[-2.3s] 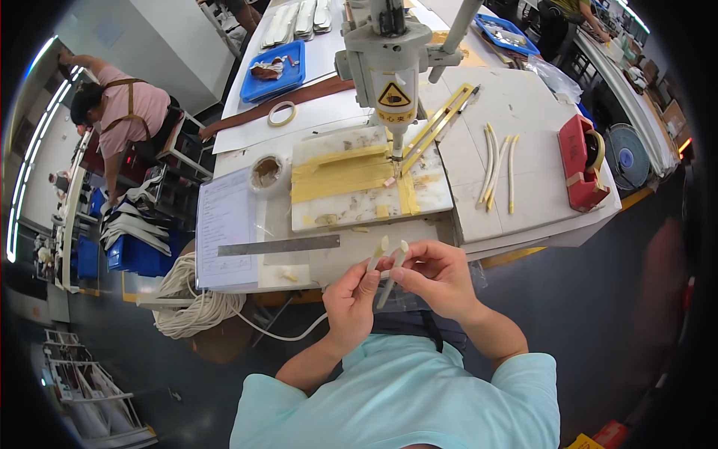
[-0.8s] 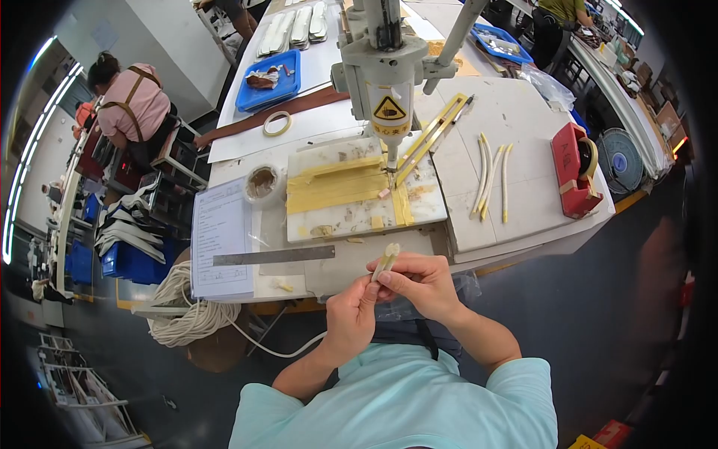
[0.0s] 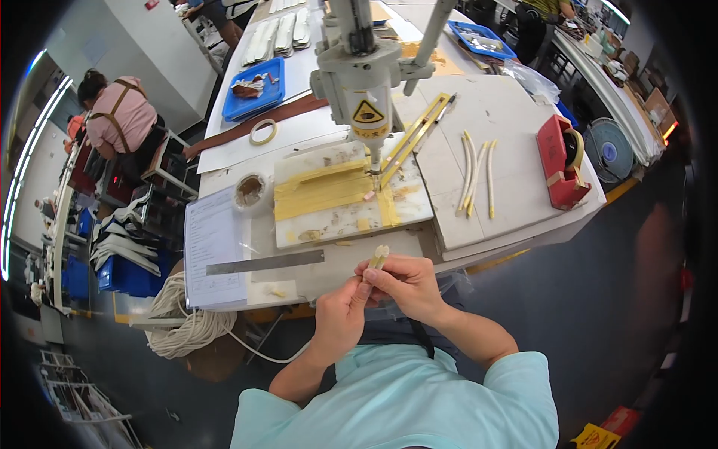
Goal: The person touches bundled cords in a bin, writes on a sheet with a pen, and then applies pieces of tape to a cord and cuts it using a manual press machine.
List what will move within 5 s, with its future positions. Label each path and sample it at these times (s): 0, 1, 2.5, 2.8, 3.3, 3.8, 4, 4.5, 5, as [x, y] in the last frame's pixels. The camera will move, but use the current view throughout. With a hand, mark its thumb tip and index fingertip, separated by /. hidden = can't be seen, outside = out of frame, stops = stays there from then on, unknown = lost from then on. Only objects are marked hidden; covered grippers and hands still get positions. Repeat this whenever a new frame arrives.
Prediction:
long white cord: [309, 346] [357, 301] [437, 305] [434, 296] [425, 284] [415, 287] [420, 295] [427, 298] [439, 315]
short white cord piece with taped ends: [376, 267] [429, 239] [504, 176] stops
small piece of yellow tape: hidden hidden hidden [580, 184] [454, 291] [418, 284] [423, 294] [434, 291] [440, 312]
left hand: [369, 281]/[375, 283] [372, 293]/[378, 286] [432, 314]/[441, 317] [431, 302]/[439, 305] [423, 289]/[432, 284] [416, 290]/[420, 280] [416, 291]/[420, 290] [431, 302]/[424, 294] [435, 311]/[437, 332]
right hand: [371, 273]/[360, 272] [465, 198]/[447, 192] [594, 178]/[585, 180] [580, 200]/[573, 204] [463, 288]/[467, 293] [425, 285]/[431, 288] [430, 292]/[436, 286] [442, 285]/[434, 281] [441, 289]/[436, 271]

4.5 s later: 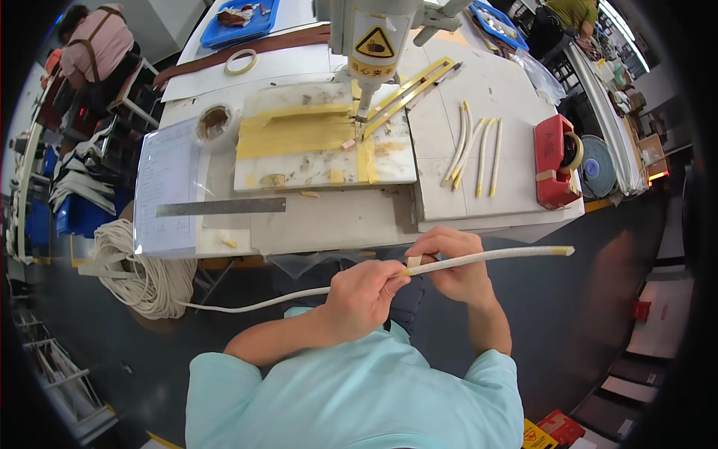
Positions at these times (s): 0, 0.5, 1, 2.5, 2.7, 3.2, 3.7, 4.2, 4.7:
long white cord: [402, 273] [412, 294] [406, 271] [328, 163] [326, 149] [322, 153] [321, 151] [333, 147] [333, 146]
small piece of yellow tape: [412, 266] [414, 291] [414, 274] [349, 152] [353, 135] stops
left hand: [407, 278]/[400, 268] [410, 290]/[408, 313] [398, 279]/[401, 259] [325, 177]/[323, 166] [321, 161]/[320, 152] [310, 166]/[316, 153] [300, 168]/[311, 151] [302, 171]/[322, 147] [312, 167]/[330, 146]
right hand: [420, 260]/[413, 255] [417, 265]/[416, 244] [424, 289]/[414, 256] [416, 104]/[413, 115] [402, 92]/[404, 102] [391, 100]/[402, 102] [395, 105]/[405, 92] stops

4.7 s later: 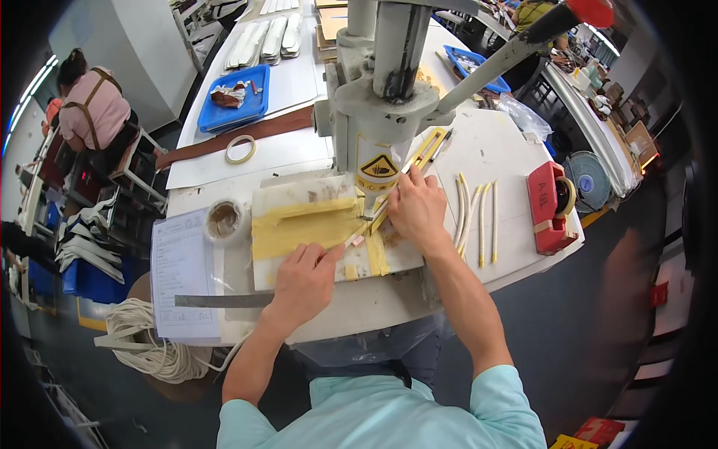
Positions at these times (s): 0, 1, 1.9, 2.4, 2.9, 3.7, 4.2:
long white cord: [343, 244] [346, 244] [339, 255] [336, 314] [320, 337] [337, 356] [351, 367]
short white cord piece with taped ends: hidden hidden hidden [404, 178] [404, 179] [356, 338] [382, 315]
press lever with red knob: [501, 61] [501, 61] [503, 80] [476, 48] stops
left hand: [327, 268]/[342, 248] [329, 267]/[340, 252] [330, 271]/[342, 253] [336, 320]/[333, 305] [337, 333]/[332, 318] [352, 344]/[362, 336] [353, 346]/[356, 334]
right hand: [397, 194]/[399, 175] [407, 179]/[409, 164] [648, 85]/[587, 76] [391, 217]/[383, 209] [390, 225]/[385, 219] [364, 329]/[351, 318] [406, 297]/[387, 300]

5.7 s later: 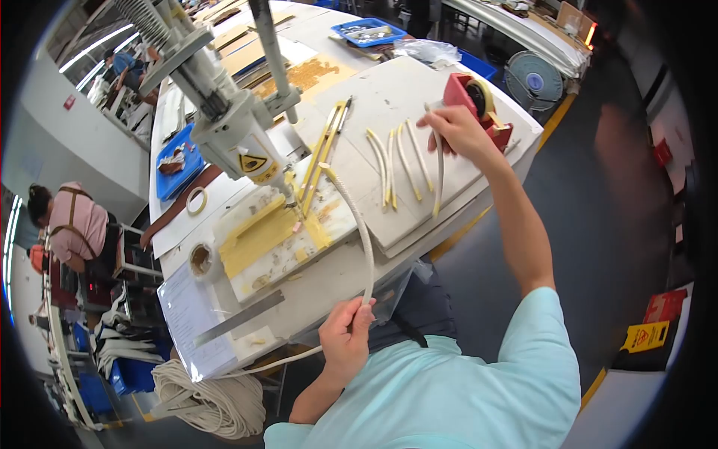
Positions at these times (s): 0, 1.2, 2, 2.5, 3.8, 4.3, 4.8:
long white cord: [366, 299] [391, 293] [378, 299] [385, 305] [377, 298] [368, 304] [283, 261]
short white cord piece with taped ends: [440, 168] [429, 145] stops
small piece of yellow tape: hidden [504, 147] [380, 295] [390, 300] [380, 296] [372, 297] [287, 251]
left hand: [368, 307]/[370, 299] [387, 303]/[391, 298] [381, 301]/[381, 291] [391, 304]/[383, 297] [373, 305]/[371, 289] [367, 305]/[384, 314] [284, 266]/[277, 259]
right hand: [426, 119]/[418, 133] [506, 152]/[499, 158] [386, 294]/[397, 294] [399, 295]/[394, 289] [389, 297]/[380, 285] [388, 244]/[378, 252] [323, 163]/[327, 176]

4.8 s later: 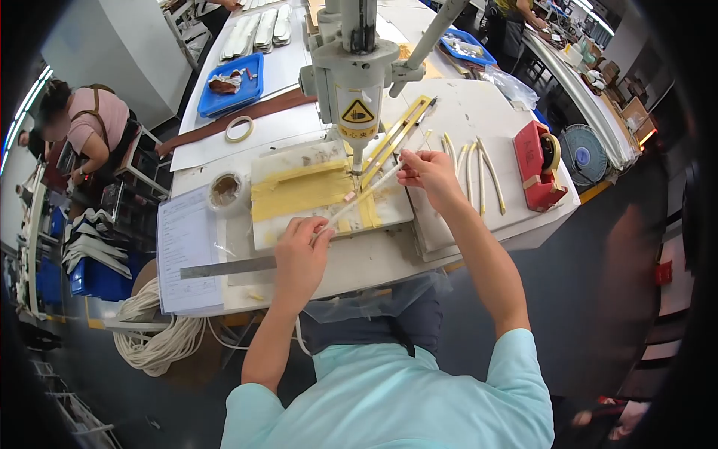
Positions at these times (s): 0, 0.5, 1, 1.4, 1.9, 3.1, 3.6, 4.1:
long white cord: [326, 226] [331, 208] [333, 217] [350, 246] [342, 244] [331, 204] [339, 198] [338, 199]
small piece of yellow tape: [335, 218] [355, 186] [358, 186] [374, 206] [374, 208] [355, 183] stops
right hand: [404, 147]/[401, 161] [382, 138]/[389, 152] [383, 150]/[393, 157] [378, 187]/[372, 204] [397, 188]/[385, 184] [384, 156]/[388, 147] [384, 154]/[385, 140] [384, 155]/[384, 139]

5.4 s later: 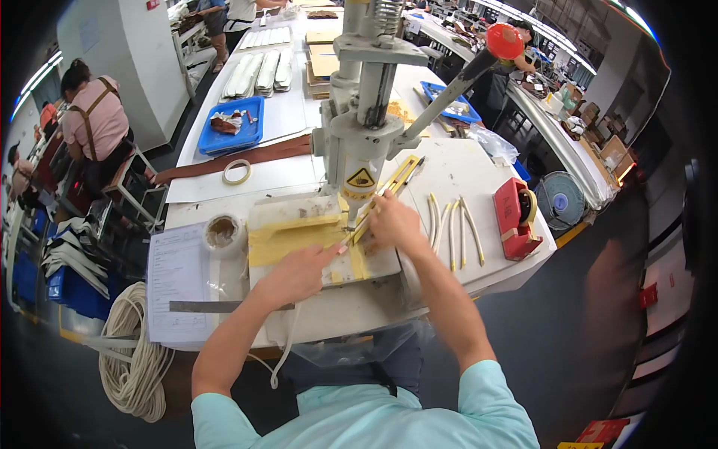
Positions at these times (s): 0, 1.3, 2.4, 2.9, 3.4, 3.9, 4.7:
long white cord: [340, 246] [307, 313] [346, 341] [343, 343] [354, 334] [367, 322] [382, 326]
short white cord piece with taped ends: hidden [402, 205] [377, 325] [365, 317] [364, 313] [378, 300] [424, 278]
left hand: [317, 273]/[339, 246] [313, 315]/[314, 299] [357, 340]/[356, 332] [361, 336]/[357, 329] [360, 334]/[360, 327] [366, 324]/[374, 328] [375, 331]/[380, 331]
right hand: [378, 208]/[381, 195] [422, 165]/[420, 146] [378, 340]/[387, 326] [365, 324]/[369, 313] [364, 318]/[353, 306] [387, 290]/[367, 280] [460, 239]/[440, 232]

